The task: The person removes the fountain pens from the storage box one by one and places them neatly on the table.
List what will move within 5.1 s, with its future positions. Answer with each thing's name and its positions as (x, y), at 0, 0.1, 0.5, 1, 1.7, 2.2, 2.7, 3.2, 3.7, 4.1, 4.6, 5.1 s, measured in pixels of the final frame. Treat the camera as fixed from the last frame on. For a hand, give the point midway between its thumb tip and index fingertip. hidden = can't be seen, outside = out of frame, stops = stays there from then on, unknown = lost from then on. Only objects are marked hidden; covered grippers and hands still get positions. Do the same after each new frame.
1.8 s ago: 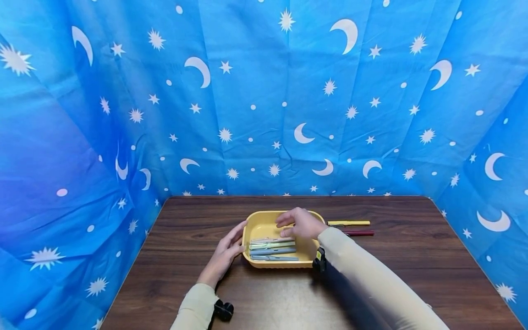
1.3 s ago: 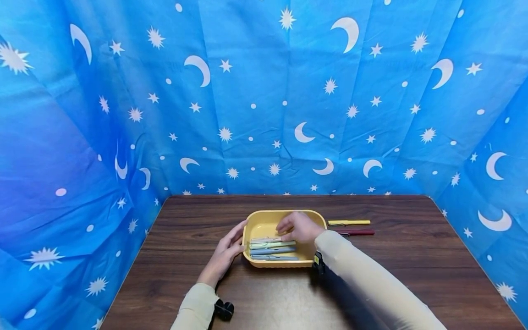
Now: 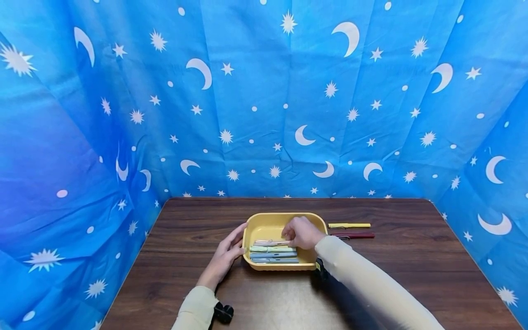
pale pink fountain pen: (276, 243) (276, 242) (277, 239) (279, 239) (283, 237) (286, 234) (286, 232) (299, 227) (319, 224) (336, 227) (350, 232) (356, 237)
right hand: (273, 238) (273, 238) (274, 238) (277, 236) (278, 234) (281, 234) (281, 231) (293, 227) (313, 225) (330, 227) (343, 230) (351, 236)

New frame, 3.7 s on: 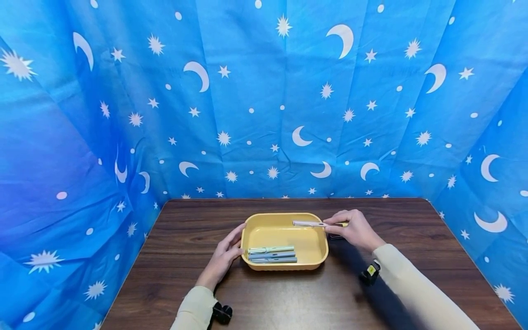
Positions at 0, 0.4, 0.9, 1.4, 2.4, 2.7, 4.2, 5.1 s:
pale pink fountain pen: (317, 224) (333, 226) (347, 231) (353, 236) (355, 245) stops
right hand: (311, 224) (327, 227) (340, 230) (349, 235) (348, 244) stops

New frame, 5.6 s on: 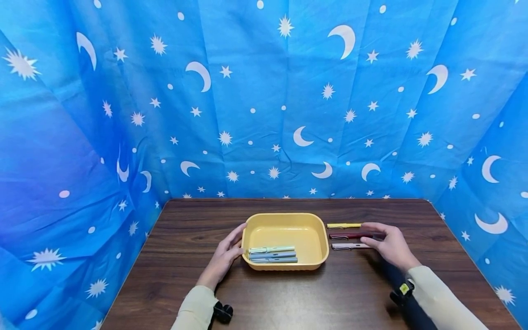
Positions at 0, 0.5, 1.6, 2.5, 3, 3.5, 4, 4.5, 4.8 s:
right hand: (347, 230) (318, 216) (278, 214) (268, 228) (267, 237) (267, 242) stops

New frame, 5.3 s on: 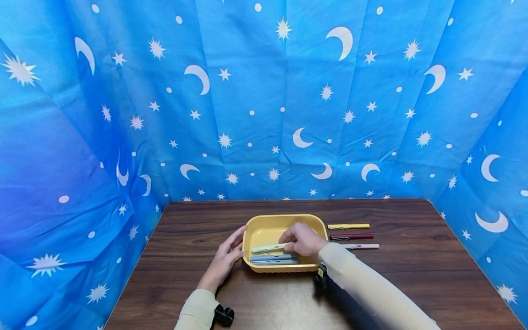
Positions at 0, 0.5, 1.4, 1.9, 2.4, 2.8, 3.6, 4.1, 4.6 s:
mint green fountain pen: (274, 247) (276, 238) (301, 228) (322, 227) (342, 232) (353, 242) (360, 256) stops
right hand: (270, 245) (272, 236) (298, 226) (319, 226) (338, 231) (348, 239) (355, 252) stops

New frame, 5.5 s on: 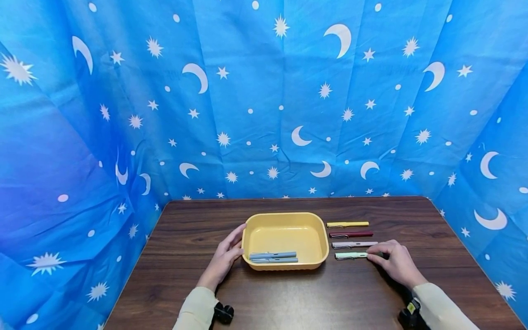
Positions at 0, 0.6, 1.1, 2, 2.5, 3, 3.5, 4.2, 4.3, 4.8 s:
right hand: (353, 252) (354, 252) (354, 249) (329, 222) (306, 216) (288, 218) (275, 222) (265, 234) (265, 237) (266, 249)

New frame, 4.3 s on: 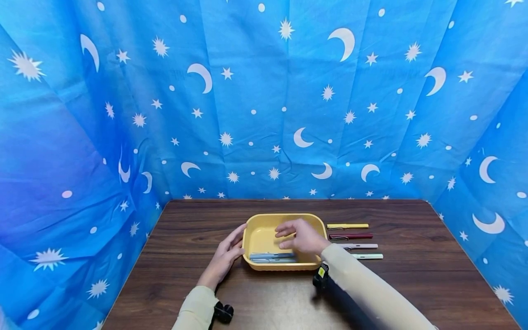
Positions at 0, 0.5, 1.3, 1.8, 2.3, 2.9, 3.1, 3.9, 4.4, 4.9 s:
gray-blue fountain pen: (273, 256) (273, 256) (275, 254) (275, 248) (278, 240) (292, 235) (297, 235) (329, 241) (360, 250) (365, 266)
right hand: (265, 237) (267, 249) (270, 251) (270, 247) (273, 239) (286, 234) (291, 233) (322, 239) (351, 250) (358, 263)

